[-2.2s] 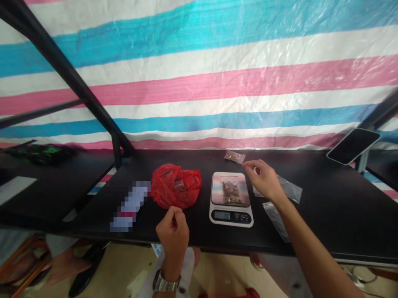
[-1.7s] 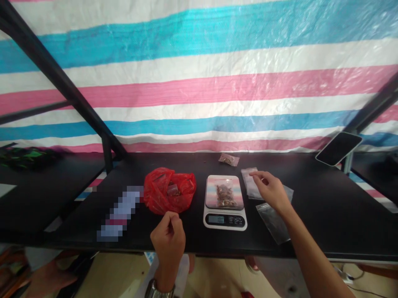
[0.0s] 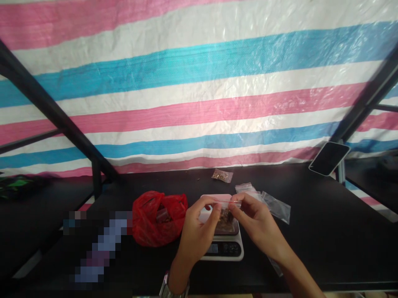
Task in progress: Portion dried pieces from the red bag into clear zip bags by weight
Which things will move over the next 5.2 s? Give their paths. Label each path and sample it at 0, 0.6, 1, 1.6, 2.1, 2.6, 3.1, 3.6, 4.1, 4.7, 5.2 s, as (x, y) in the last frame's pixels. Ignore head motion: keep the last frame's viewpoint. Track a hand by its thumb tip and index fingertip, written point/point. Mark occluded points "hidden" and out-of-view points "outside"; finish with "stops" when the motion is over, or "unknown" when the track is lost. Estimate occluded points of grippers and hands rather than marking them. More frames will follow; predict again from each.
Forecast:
red plastic bag of dried pieces: (159, 219) (159, 219) (159, 219) (159, 219) (162, 219) (159, 222) (169, 215) (163, 213) stops
clear zip bag with dried pieces: (225, 216) (219, 218) (222, 218) (219, 215) (216, 181) (213, 183) stops
clear zip bag with dried pieces: hidden hidden hidden hidden hidden hidden hidden hidden (252, 202) (247, 254) (212, 267)
left hand: (219, 204)/(221, 210) (211, 204)/(213, 210) (217, 205)/(219, 210) (204, 204)/(214, 209) (143, 207)/(141, 205) (123, 232)/(121, 238) (140, 238)/(156, 216) (147, 230)/(148, 217) (238, 261)/(252, 262) (250, 240)/(254, 249) (211, 258)/(205, 240)
right hand: (228, 203)/(228, 207) (223, 204)/(224, 208) (224, 205)/(225, 211) (223, 200)/(225, 203) (221, 178)/(222, 173) (180, 196)/(177, 193) (184, 194)/(179, 196) (255, 199)/(251, 194) (261, 197)/(261, 200) (248, 251)/(247, 249) (215, 270)/(229, 273)

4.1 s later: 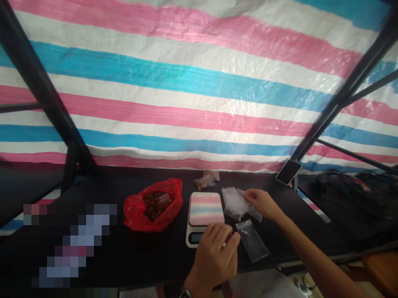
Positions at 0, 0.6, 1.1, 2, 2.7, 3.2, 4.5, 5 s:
clear zip bag with dried pieces: (236, 201) (236, 235) (209, 246) (199, 251) (208, 245) (209, 244) (142, 248) (131, 237)
small clear scoop cup: (164, 199) (164, 199) (164, 199) (164, 199) (164, 199) (164, 199) hidden (154, 204)
left hand: (230, 239)/(240, 239) (238, 224)/(240, 232) (207, 240)/(204, 224) (192, 265)/(196, 241) (218, 257)/(212, 228) (216, 259)/(217, 228) (150, 245)/(150, 232) (140, 233)/(140, 223)
right hand: (244, 197)/(243, 200) (238, 230)/(235, 232) (213, 246)/(221, 251) (200, 253)/(207, 259) (214, 243)/(217, 251) (224, 253)/(212, 264) (166, 201)/(164, 202) (160, 203)/(155, 204)

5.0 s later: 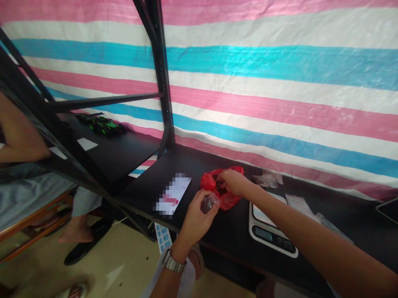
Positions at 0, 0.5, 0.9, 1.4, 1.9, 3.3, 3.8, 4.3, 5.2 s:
clear zip bag with dried pieces: (209, 203) (204, 199) (202, 199) (211, 199) (238, 205) (197, 197) (201, 195) (201, 195) (198, 196)
small clear scoop cup: (220, 184) (217, 187) (218, 187) (234, 183) (255, 201) (226, 182) (224, 188) (224, 191) (227, 182)
left hand: (216, 203)/(215, 195) (215, 195)/(212, 193) (208, 192)/(207, 190) (215, 200)/(214, 188) (245, 207)/(243, 193) (202, 190)/(195, 183) (202, 184)/(203, 183) (203, 183)/(203, 184) (203, 194)/(198, 182)
right hand: (224, 184)/(219, 184) (220, 190)/(214, 191) (221, 189)/(213, 186) (236, 187)/(232, 179) (260, 200)/(249, 197) (228, 186)/(224, 186) (223, 188)/(219, 185) (223, 192)/(217, 193) (227, 187)/(222, 178)

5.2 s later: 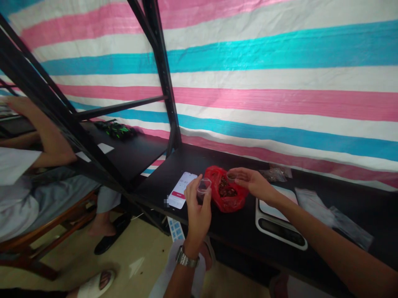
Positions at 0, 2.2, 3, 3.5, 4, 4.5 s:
clear zip bag with dried pieces: (203, 190) (202, 187) (246, 194) (253, 191) (196, 193) (206, 184)
small clear scoop cup: (231, 176) (221, 180) (259, 188) (266, 183) (232, 181) hidden
left hand: (208, 188)/(203, 177) (198, 177)/(204, 176) (249, 201)/(246, 181) (259, 196)/(252, 179) (191, 184)/(194, 179) (203, 172)/(207, 174)
right hand: (232, 181)/(227, 173) (222, 183)/(214, 176) (266, 191)/(249, 183) (280, 186)/(257, 175) (236, 181)/(229, 178) (228, 184)/(223, 183)

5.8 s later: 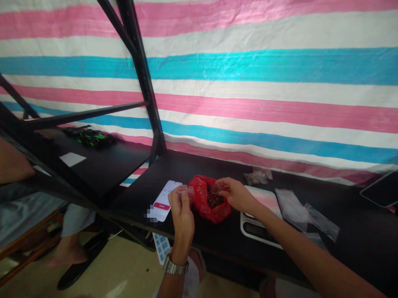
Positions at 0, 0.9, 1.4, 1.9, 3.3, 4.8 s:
clear zip bag with dried pieces: hidden (185, 191) (179, 187) (231, 202) (234, 210) (263, 202)
small clear scoop cup: (215, 190) (210, 186) (219, 184) (249, 193) hidden (216, 185)
right hand: (219, 192)/(213, 187) (210, 189)/(204, 185) (221, 189)/(217, 179) (255, 197)/(245, 186) (246, 206)/(241, 207) (268, 191)/(263, 190)

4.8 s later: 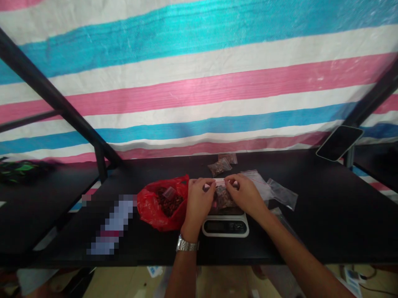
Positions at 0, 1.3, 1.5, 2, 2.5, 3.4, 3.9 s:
clear zip bag with dried pieces: (223, 195) (222, 197) (222, 197) (222, 198) (216, 192) (167, 206) (166, 208)
left hand: (212, 183)/(216, 181) (185, 188)/(191, 187) (197, 190)/(202, 191) (212, 192)/(212, 195) (209, 195)/(212, 196) (158, 202)/(156, 208) (157, 203)/(155, 204)
right hand: (226, 181)/(223, 181) (277, 179)/(272, 178) (259, 181)/(254, 180) (229, 194)/(228, 190) (224, 199)/(219, 192) (169, 196)/(172, 193) (167, 198)/(168, 196)

